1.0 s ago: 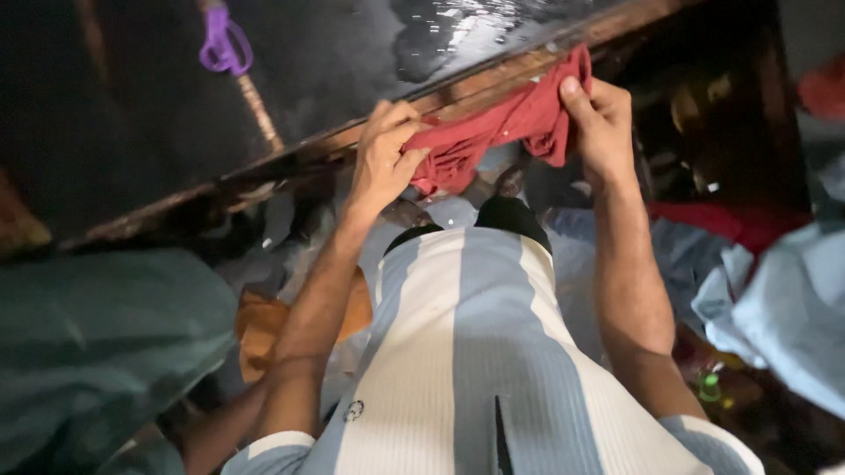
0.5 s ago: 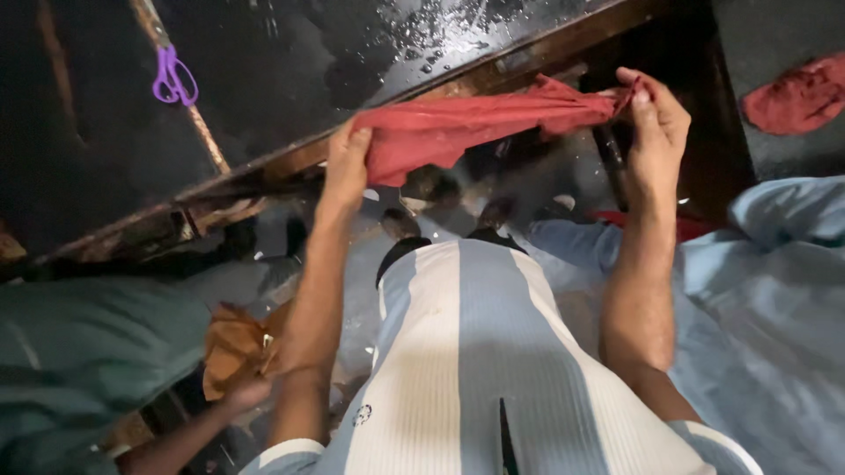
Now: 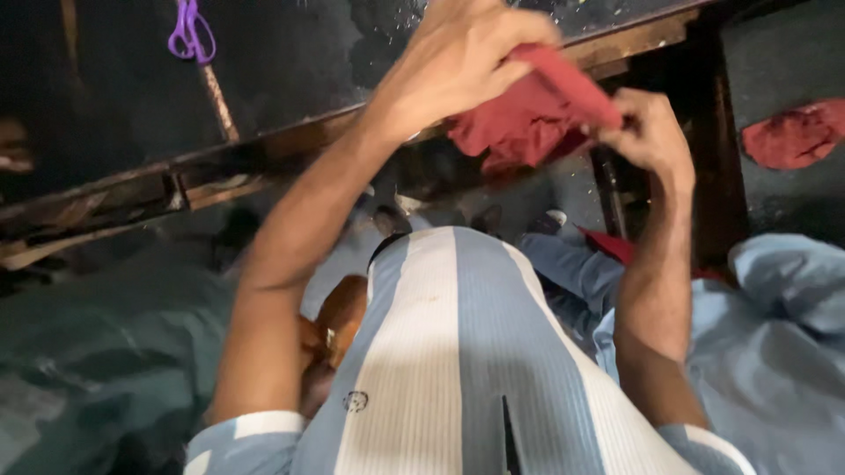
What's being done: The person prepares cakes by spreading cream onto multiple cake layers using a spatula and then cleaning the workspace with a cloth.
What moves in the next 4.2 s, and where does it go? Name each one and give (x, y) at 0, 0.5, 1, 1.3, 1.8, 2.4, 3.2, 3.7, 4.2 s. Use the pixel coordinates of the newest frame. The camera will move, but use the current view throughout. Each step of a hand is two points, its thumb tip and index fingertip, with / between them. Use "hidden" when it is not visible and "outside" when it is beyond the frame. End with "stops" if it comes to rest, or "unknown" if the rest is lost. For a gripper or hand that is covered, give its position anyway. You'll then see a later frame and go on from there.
red cleaning cloth: (531, 112) (652, 92) (634, 116) (621, 90) outside outside outside outside outside
left hand: (542, 56)/(568, 37) (544, 103)/(547, 62) (558, 76)/(543, 79) (543, 9)/outside outside (588, 78)/(589, 24) (483, 84)/(507, 31) outside outside
right hand: (590, 133)/(592, 111) (804, 106)/outside (725, 109)/(746, 101) (718, 154)/(740, 105) outside outside outside outside outside

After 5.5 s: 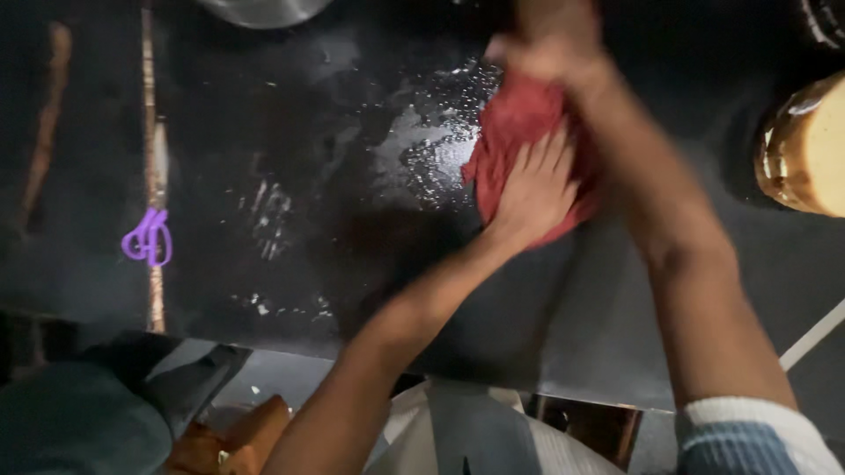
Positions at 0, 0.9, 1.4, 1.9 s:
red cleaning cloth: (535, 132) (483, 97) (438, 71) (425, 125)
left hand: (574, 189)/(565, 147) (504, 126)/(493, 68) (487, 73)/(474, 29) (489, 149)/(461, 106)
right hand: (478, 89)/(493, 17) outside unknown

